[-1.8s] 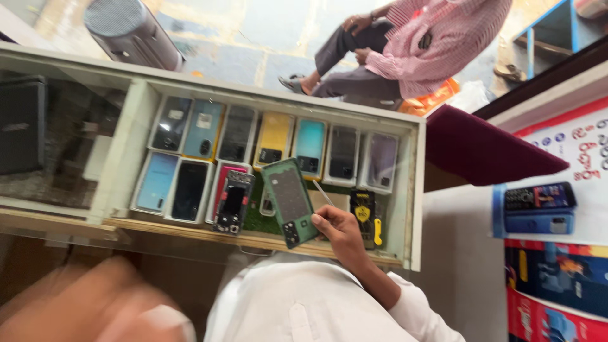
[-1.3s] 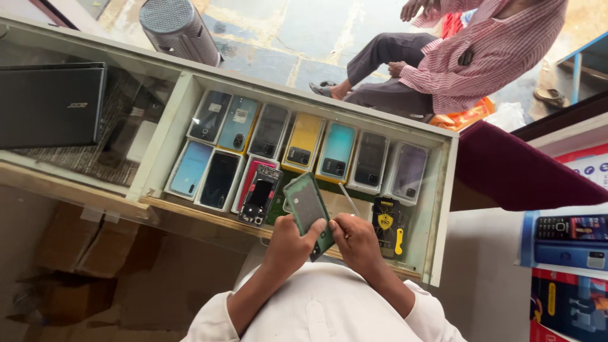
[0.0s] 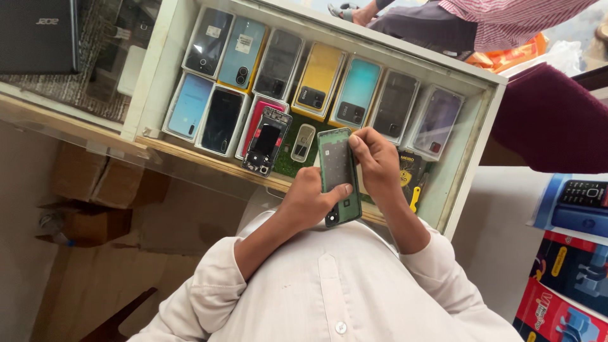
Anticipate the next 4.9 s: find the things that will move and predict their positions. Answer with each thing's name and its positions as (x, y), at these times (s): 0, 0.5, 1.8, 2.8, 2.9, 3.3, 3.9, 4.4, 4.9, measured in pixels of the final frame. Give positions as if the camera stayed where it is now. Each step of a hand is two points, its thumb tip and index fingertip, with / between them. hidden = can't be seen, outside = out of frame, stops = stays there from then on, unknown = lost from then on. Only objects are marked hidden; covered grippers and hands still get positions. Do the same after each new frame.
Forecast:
green phone back cover: (338, 177) (327, 182) (342, 179) (336, 180) (338, 172) (321, 173) (320, 181) (311, 176) (317, 185)
thin metal craft knife: hidden hidden (363, 143) (363, 144) (363, 146) (366, 154) (363, 146) (367, 157) (361, 147)
left hand: (348, 188)/(341, 187) (335, 192)/(337, 180) (332, 203)/(325, 207) (335, 192)/(333, 194) (329, 177)/(329, 181) (305, 157)/(310, 165) (288, 145)/(304, 157) (315, 174)/(315, 174) (322, 184)/(326, 178)
right hand: (354, 136)/(349, 145) (347, 145)/(343, 155) (352, 160)/(349, 169) (366, 152)/(362, 160) (373, 151)/(367, 163) (367, 174)/(361, 187) (350, 165)/(350, 173) (331, 176)/(339, 189) (338, 157)/(336, 166)

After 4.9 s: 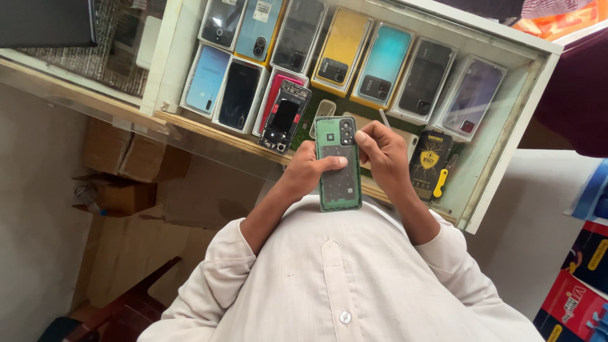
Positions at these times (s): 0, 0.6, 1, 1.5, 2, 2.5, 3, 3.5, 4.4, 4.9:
green phone back cover: (337, 163) (335, 151) (343, 157) (337, 157) (332, 162) (333, 162) (333, 161) (335, 161) stops
thin metal craft knife: (387, 123) (389, 130) (404, 121) (413, 146) (386, 138) (371, 147) (370, 146) (371, 141) stops
left hand: (343, 162)/(347, 156) (338, 150)/(347, 140) (349, 145)/(348, 150) (345, 144)/(345, 147) (340, 146)/(341, 152) (340, 148)/(341, 152) (340, 148)/(341, 151) (341, 146)/(341, 150) stops
right hand: (360, 134)/(359, 143) (392, 139)/(402, 131) (400, 127)/(405, 126) (405, 138)/(410, 142) (383, 149)/(375, 142) (369, 148)/(364, 138) (372, 149)/(361, 141) (374, 144)/(363, 138) (371, 142)/(363, 134) (370, 139)/(366, 134)

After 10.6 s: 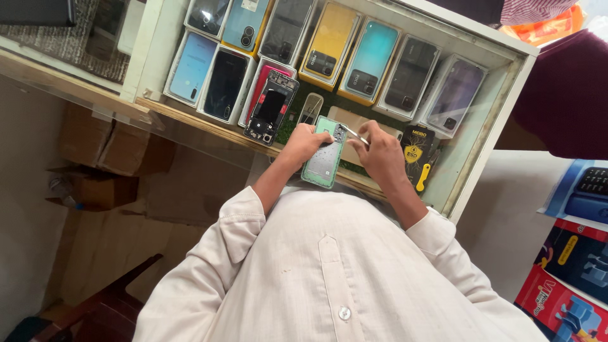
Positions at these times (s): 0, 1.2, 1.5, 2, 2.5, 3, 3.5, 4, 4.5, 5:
thin metal craft knife: (358, 137) (358, 133) (361, 135) (355, 140) (353, 147) stops
right hand: (352, 140)/(364, 136) (358, 133)/(362, 134) (357, 135)/(357, 130) (352, 140)/(349, 135) (356, 151)/(349, 142) (354, 153)/(347, 147) (355, 153)/(349, 147) (353, 154)/(348, 150) (352, 153)/(349, 149) (356, 151)/(351, 149)

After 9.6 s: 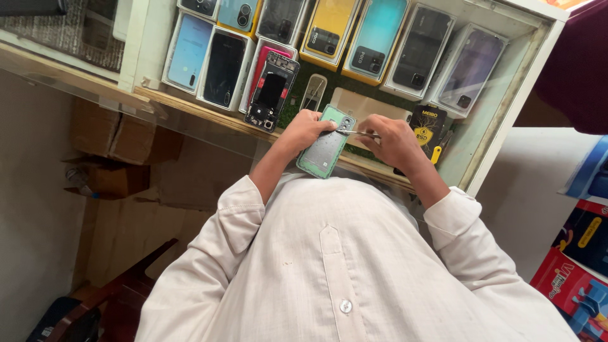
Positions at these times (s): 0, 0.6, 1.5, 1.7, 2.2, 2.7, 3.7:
right hand: (357, 138)/(362, 131) (359, 136)/(364, 132) (359, 127)/(360, 123) (358, 132)/(362, 125) (358, 137)/(362, 131) (353, 135)/(359, 132) (355, 140)/(349, 129)

